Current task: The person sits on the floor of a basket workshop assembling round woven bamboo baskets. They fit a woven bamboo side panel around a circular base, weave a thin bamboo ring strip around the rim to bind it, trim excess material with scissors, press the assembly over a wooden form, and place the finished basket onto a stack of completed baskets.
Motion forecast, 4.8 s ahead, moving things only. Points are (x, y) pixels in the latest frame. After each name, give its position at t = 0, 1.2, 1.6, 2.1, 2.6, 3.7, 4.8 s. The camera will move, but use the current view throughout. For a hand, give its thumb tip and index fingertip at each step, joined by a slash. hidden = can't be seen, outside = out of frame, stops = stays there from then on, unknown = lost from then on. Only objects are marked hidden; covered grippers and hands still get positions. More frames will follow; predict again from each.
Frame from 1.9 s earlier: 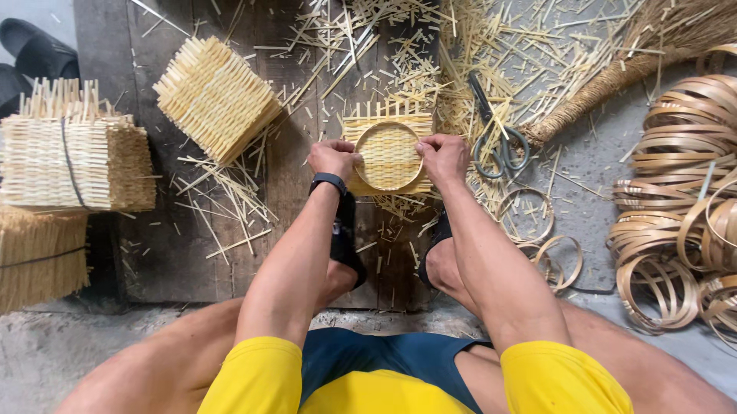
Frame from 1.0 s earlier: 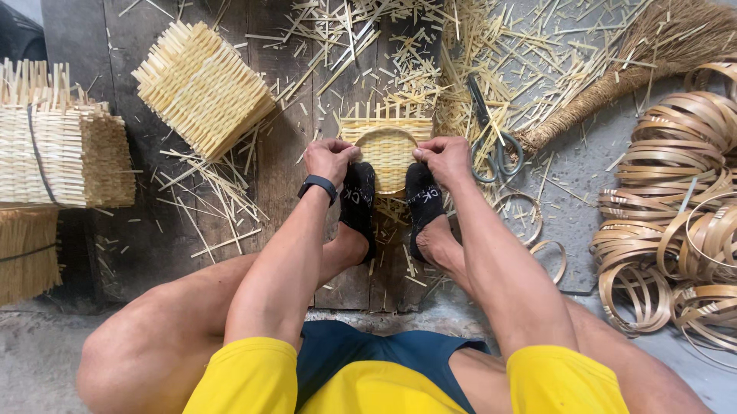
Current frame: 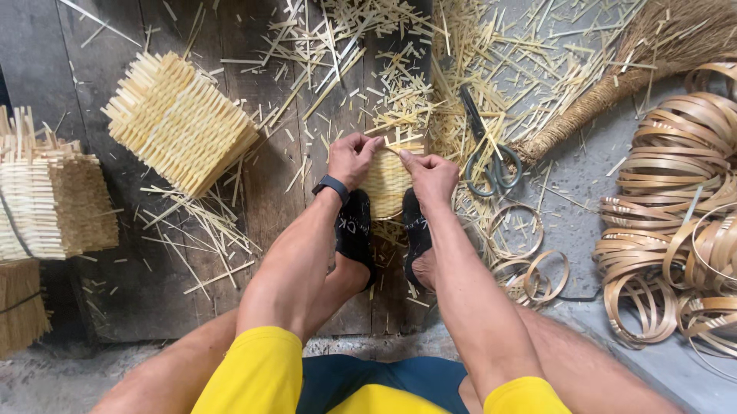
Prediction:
large metal scissors: (486, 146) (479, 144) (522, 209) (490, 163) (443, 202) (448, 170) (439, 172)
round wooden form with block handle: hidden (370, 179) (379, 180) (387, 169) stops
woven bamboo panel: (388, 178) (372, 155) (384, 155) (390, 143) stops
thin bamboo ring: (388, 178) (372, 179) (378, 180) (385, 169) stops
left hand: (383, 136)/(377, 143) (372, 208)/(365, 187) (377, 197)/(381, 158) (400, 191)/(400, 154) (399, 195)/(408, 159) (400, 197)/(397, 155) (376, 194)/(400, 166)
right hand: (404, 155)/(409, 167) (480, 176)/(495, 156) (511, 226)/(515, 221) (473, 179)/(483, 188) (431, 221)/(438, 230) (461, 177)/(472, 174) (450, 175)/(468, 168)

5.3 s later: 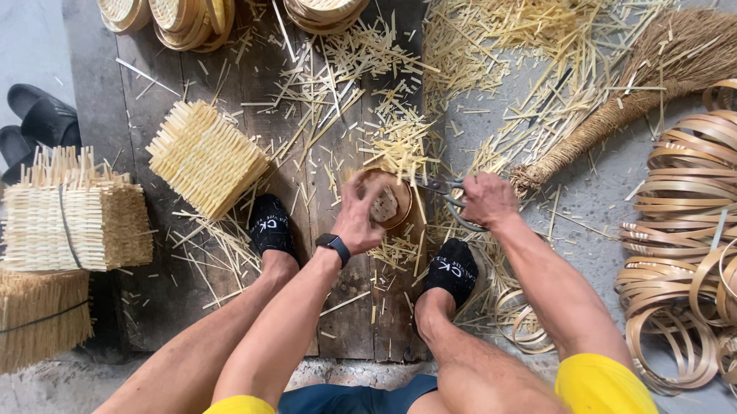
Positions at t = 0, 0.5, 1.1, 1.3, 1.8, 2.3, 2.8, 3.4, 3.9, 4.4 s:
large metal scissors: (443, 192) (444, 191) (444, 191) (442, 193) (438, 191) (481, 167) (487, 175) stops
round wooden form with block handle: (383, 200) (385, 202) (387, 200) (388, 203) (388, 204) (394, 205) (401, 220) (402, 205) (420, 212) (425, 216)
woven bamboo panel: (383, 173) (383, 174) (387, 176) (387, 179) hidden hidden hidden hidden (408, 206) (375, 208)
thin bamboo ring: (381, 200) (384, 202) (386, 201) (385, 204) (387, 204) (394, 204) (402, 218) (402, 205) (409, 206) (375, 208)
left hand: (378, 226)/(386, 185) (393, 222)/(378, 174) (383, 219)/(385, 180) (375, 220)/(394, 186) (395, 226)/(404, 194) (387, 195)/(373, 176) (392, 195)/(388, 188) (384, 220)/(386, 218) (400, 221)/(393, 205) (361, 175)/(366, 188)
right hand: (470, 191)/(473, 192) (463, 200)/(476, 192) (456, 203)/(473, 192) (462, 199)/(472, 192) (465, 197)/(472, 192) (480, 200)/(505, 178) (422, 202)/(425, 199) (424, 214)/(426, 220) (419, 221)/(419, 221) (433, 227)/(426, 220)

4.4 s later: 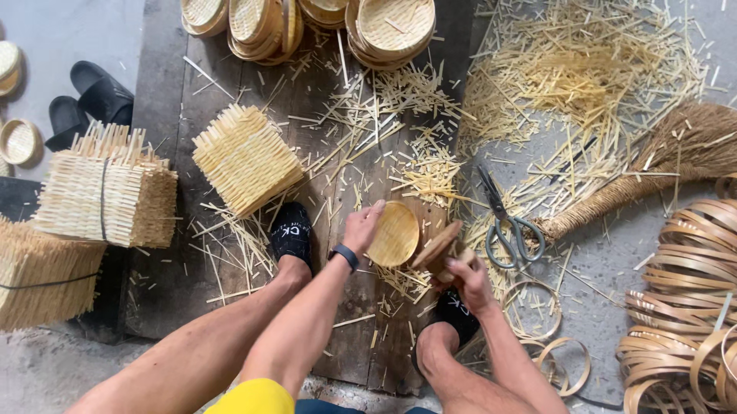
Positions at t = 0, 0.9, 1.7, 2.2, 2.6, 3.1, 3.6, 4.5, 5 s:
round wooden form with block handle: (441, 250) (416, 231) (412, 226) hidden hidden hidden hidden hidden hidden
woven bamboo panel: hidden hidden (236, 155) (411, 229) stops
thin bamboo ring: (532, 310) (532, 310) (532, 310) (532, 310) (532, 310) (525, 308) (495, 238) (425, 244) (416, 233)
left hand: (385, 200)/(385, 213) (388, 219)/(387, 212) (234, 155)/(234, 146) (394, 255)/(388, 229) (373, 225)/(367, 215) (356, 202)/(332, 181) (452, 197)/(467, 216) (402, 187)/(389, 210) (389, 207)/(384, 201)
right hand: (448, 261)/(441, 254) (437, 239)/(431, 239) (450, 238)/(445, 235) (437, 236)/(442, 228) (434, 234)/(441, 225) (551, 297)/(561, 299) (499, 298)/(495, 286) (470, 204)/(476, 238) (456, 226)/(455, 223)

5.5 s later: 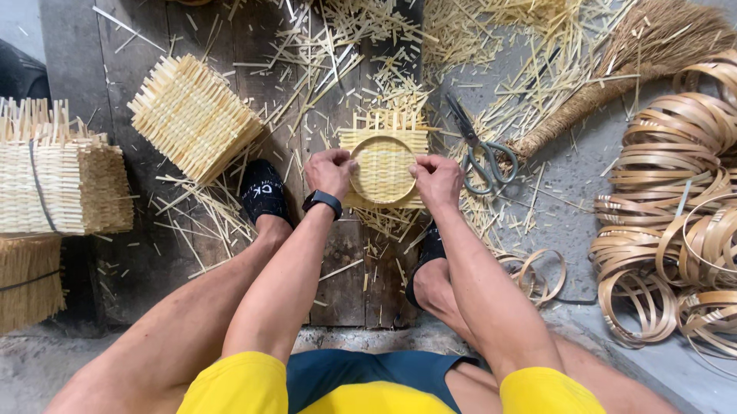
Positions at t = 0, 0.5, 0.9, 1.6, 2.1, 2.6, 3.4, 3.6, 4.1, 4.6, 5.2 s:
large metal scissors: (478, 147) (478, 147) (478, 147) (478, 147) (478, 147) (478, 147) (478, 147) (478, 147) (502, 162) (487, 165) (451, 167)
woven bamboo panel: (386, 164) (386, 164) (386, 164) (391, 163) (390, 163) (387, 163) (378, 167) (388, 168) (392, 154) (397, 133) (388, 140)
left hand: (352, 162)/(348, 152) (354, 156)/(349, 150) (360, 159)/(351, 152) (383, 140)/(387, 128) (394, 133)/(394, 131) (395, 133)/(390, 136) (358, 141)/(353, 152) (379, 141)/(367, 122) (359, 202)/(367, 192) (392, 189)/(382, 143) (396, 192)/(383, 155)
right hand: (414, 167)/(416, 158) (412, 161)/(418, 153) (416, 163)/(423, 155) (394, 188)/(392, 201) (385, 198)/(383, 217) (408, 152)/(415, 163) (371, 126)/(381, 132) (461, 100)/(462, 100) (482, 181)/(494, 159) (458, 198)/(477, 199) (454, 185)/(468, 181)

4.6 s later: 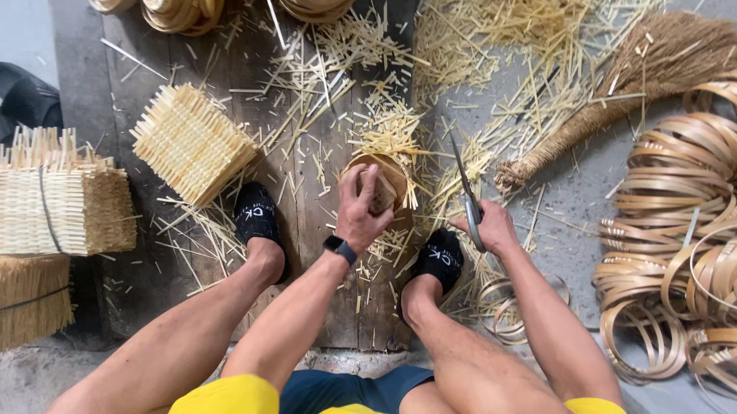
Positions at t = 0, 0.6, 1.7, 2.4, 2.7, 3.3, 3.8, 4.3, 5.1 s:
large metal scissors: (469, 198) (438, 197) (437, 195) (431, 189) (434, 196) (428, 187) (430, 191) (428, 188) (477, 175)
round wooden form with block handle: (379, 186) (375, 194) (380, 198) (376, 196) (374, 193) (377, 191) (379, 196) (375, 191) (387, 211)
thin bamboo ring: (378, 186) (374, 194) (378, 198) (374, 196) (373, 193) (376, 191) (376, 196) (373, 191) (387, 206)
left hand: (386, 211)/(373, 167) (389, 214)/(375, 178) (372, 219)/(388, 187) (389, 222)/(390, 189) (385, 219)/(389, 187) (379, 208)/(370, 166) (377, 209)/(391, 177) (381, 216)/(390, 185) (379, 184)/(380, 176)
right hand: (455, 219)/(475, 220) (452, 204)/(466, 201) (457, 200)/(464, 195) (448, 206)/(462, 192) (453, 202)/(459, 189) (441, 203)/(454, 185) (446, 202)/(454, 190) (447, 199)/(459, 196) (407, 199)/(410, 193)

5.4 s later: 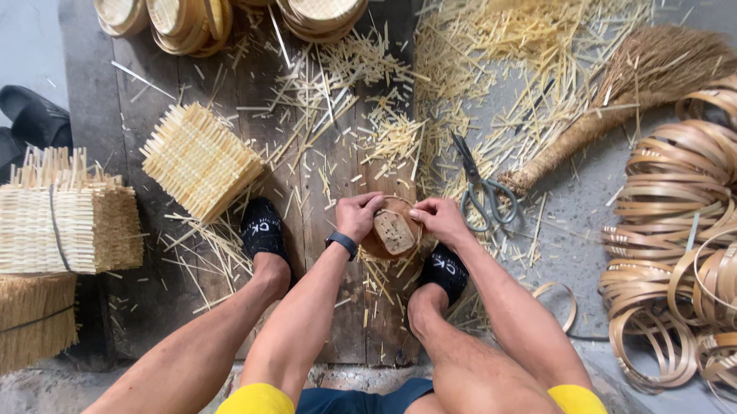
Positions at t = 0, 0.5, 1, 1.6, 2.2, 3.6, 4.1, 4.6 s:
round wooden form with block handle: (391, 229) (385, 220) (384, 214) (396, 222) (408, 216) (419, 215) (421, 217) (384, 211)
woven bamboo panel: hidden hidden hidden (397, 205) (399, 198) (359, 221) outside hidden
thin bamboo ring: (391, 227) (384, 221) (383, 215) (397, 208) (399, 200) (359, 221) outside hidden
left hand: (378, 197)/(378, 192) (369, 234)/(373, 231) (362, 223)/(365, 213) (371, 212)/(384, 196) (397, 201)/(394, 193) (347, 186)/(349, 192) (344, 147)/(351, 163) (338, 191)/(334, 181)
right hand: (411, 215)/(413, 213) (406, 230)/(408, 235) (410, 230)/(406, 232) (413, 212)/(405, 195) (397, 229)/(412, 218) (427, 220)/(424, 226) (426, 220)/(420, 223) (402, 214)/(400, 211)

